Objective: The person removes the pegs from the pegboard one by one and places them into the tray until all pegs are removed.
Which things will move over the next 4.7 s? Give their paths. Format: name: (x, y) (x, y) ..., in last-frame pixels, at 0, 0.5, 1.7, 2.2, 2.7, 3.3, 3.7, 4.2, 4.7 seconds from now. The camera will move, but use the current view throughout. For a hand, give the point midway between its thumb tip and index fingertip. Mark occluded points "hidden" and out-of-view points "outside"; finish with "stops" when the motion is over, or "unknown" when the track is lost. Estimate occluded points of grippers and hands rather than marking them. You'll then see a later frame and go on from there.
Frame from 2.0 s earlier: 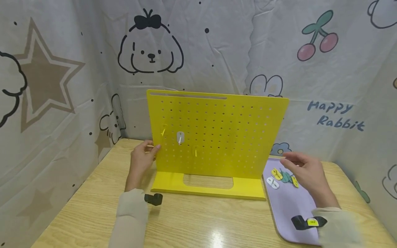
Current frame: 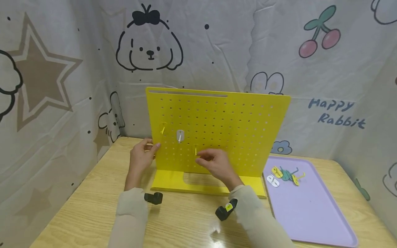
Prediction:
yellow peg hook: (196, 149) (196, 148) (218, 150) (244, 151) (270, 160) (280, 171) (279, 175) stops
right hand: (196, 157) (194, 156) (217, 156) (243, 158) (269, 164) (279, 174) (279, 177) (278, 174) (276, 162)

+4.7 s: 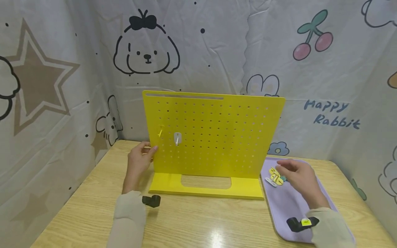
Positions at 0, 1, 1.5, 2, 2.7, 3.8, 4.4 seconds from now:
white peg hook: (178, 138) (178, 138) (178, 138) (178, 138) (178, 137) (189, 139) (224, 146)
right hand: (272, 163) (229, 152) (206, 149) (187, 147) (175, 146) (188, 147) (223, 153)

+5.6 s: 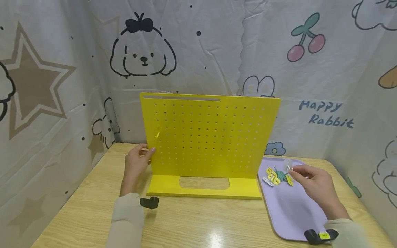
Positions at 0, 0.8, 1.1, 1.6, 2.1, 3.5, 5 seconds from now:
white peg hook: (288, 166) (298, 180) (299, 183) stops
right hand: (287, 168) (299, 180) (300, 181) (298, 178) (295, 170) (226, 150) (170, 141)

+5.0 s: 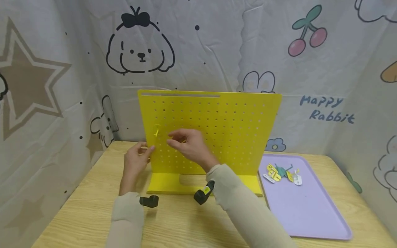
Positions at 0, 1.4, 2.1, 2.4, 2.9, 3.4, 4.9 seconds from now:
yellow peg hook: (158, 131) (157, 131) (174, 135) (196, 141) (228, 149) (256, 156) (308, 175)
right hand: (169, 139) (154, 137) (172, 141) (194, 148) (227, 156) (257, 162) (308, 174)

